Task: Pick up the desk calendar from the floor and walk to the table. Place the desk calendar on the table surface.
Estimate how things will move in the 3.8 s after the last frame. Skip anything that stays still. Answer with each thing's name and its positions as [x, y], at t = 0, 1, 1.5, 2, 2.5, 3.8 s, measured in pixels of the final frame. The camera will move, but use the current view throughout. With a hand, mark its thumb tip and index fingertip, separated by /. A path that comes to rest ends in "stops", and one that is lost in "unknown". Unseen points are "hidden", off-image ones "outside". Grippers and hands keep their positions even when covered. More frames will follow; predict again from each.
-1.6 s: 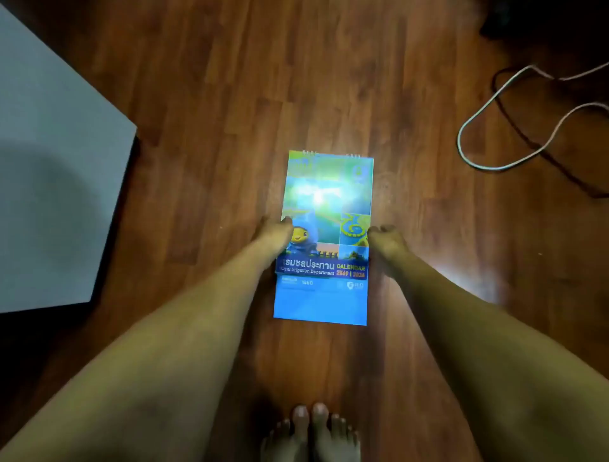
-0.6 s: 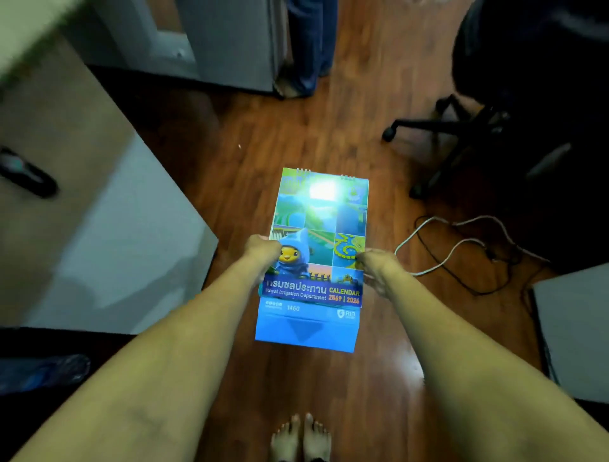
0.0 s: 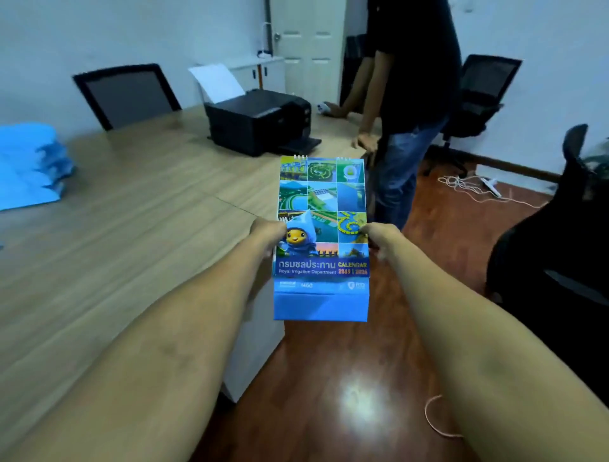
spiral-bound desk calendar: [322, 236] outside outside outside outside outside
left hand: [283, 234]/[285, 231] outside outside outside outside outside
right hand: [358, 235]/[359, 235] outside outside outside outside outside

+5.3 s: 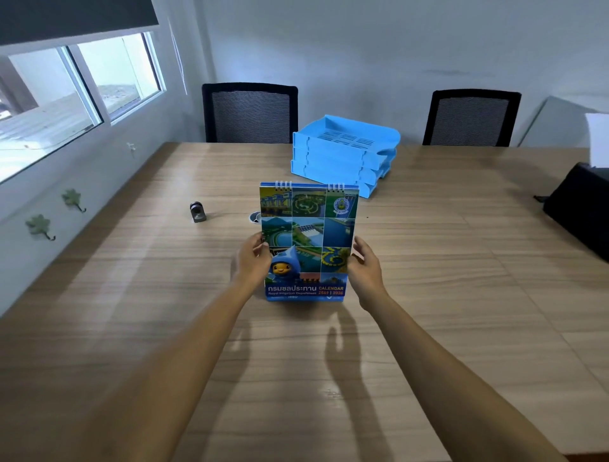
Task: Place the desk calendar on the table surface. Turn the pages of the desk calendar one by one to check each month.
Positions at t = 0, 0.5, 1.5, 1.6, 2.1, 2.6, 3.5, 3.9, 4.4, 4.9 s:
spiral-bound desk calendar: [307, 244] [308, 251] [307, 243] [307, 243] [309, 245] [312, 256] [308, 243] [308, 246] [310, 253] [307, 246]
left hand: [263, 243]/[263, 232] [261, 245]/[270, 258] [263, 243]/[271, 252] [260, 249]/[268, 257] [256, 248]/[264, 247] [255, 238]/[266, 254] [286, 197]/[274, 171] [276, 207]/[260, 207] [267, 233]/[272, 241] [252, 168]/[269, 165]
right hand: [350, 257]/[354, 238] [357, 255]/[348, 247] [356, 169]/[345, 157] [354, 184]/[343, 173] [345, 249]/[341, 237] [359, 243]/[352, 246] [350, 206]/[351, 174] [344, 226]/[356, 207] [351, 236]/[348, 239] [374, 173]/[362, 165]

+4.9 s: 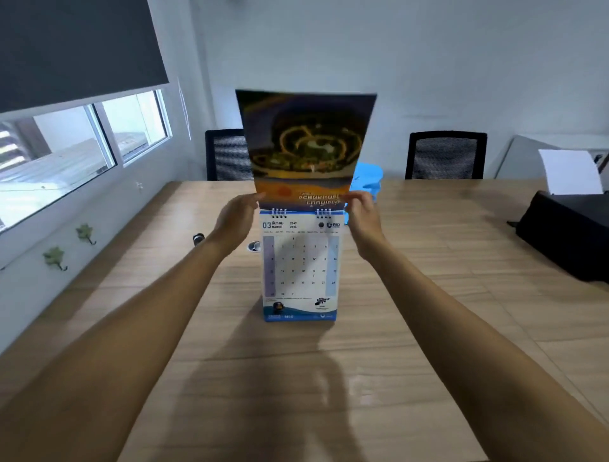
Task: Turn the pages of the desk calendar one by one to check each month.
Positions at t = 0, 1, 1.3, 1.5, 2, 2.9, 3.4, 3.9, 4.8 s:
left hand: [253, 198]/[267, 197] [279, 238]/[281, 246] [262, 235]/[261, 241] [260, 209]/[258, 212] [276, 223]/[278, 202] [273, 245]/[277, 244] [259, 241]/[256, 238] [269, 205]/[273, 193] [275, 240]/[268, 242]
right hand: [354, 200]/[344, 195] [331, 253]/[325, 251] [347, 234]/[348, 235] [348, 217]/[349, 213] [332, 219]/[330, 199] [328, 252]/[326, 250] [347, 238]/[346, 236] [333, 212]/[330, 199] [334, 249]/[327, 250]

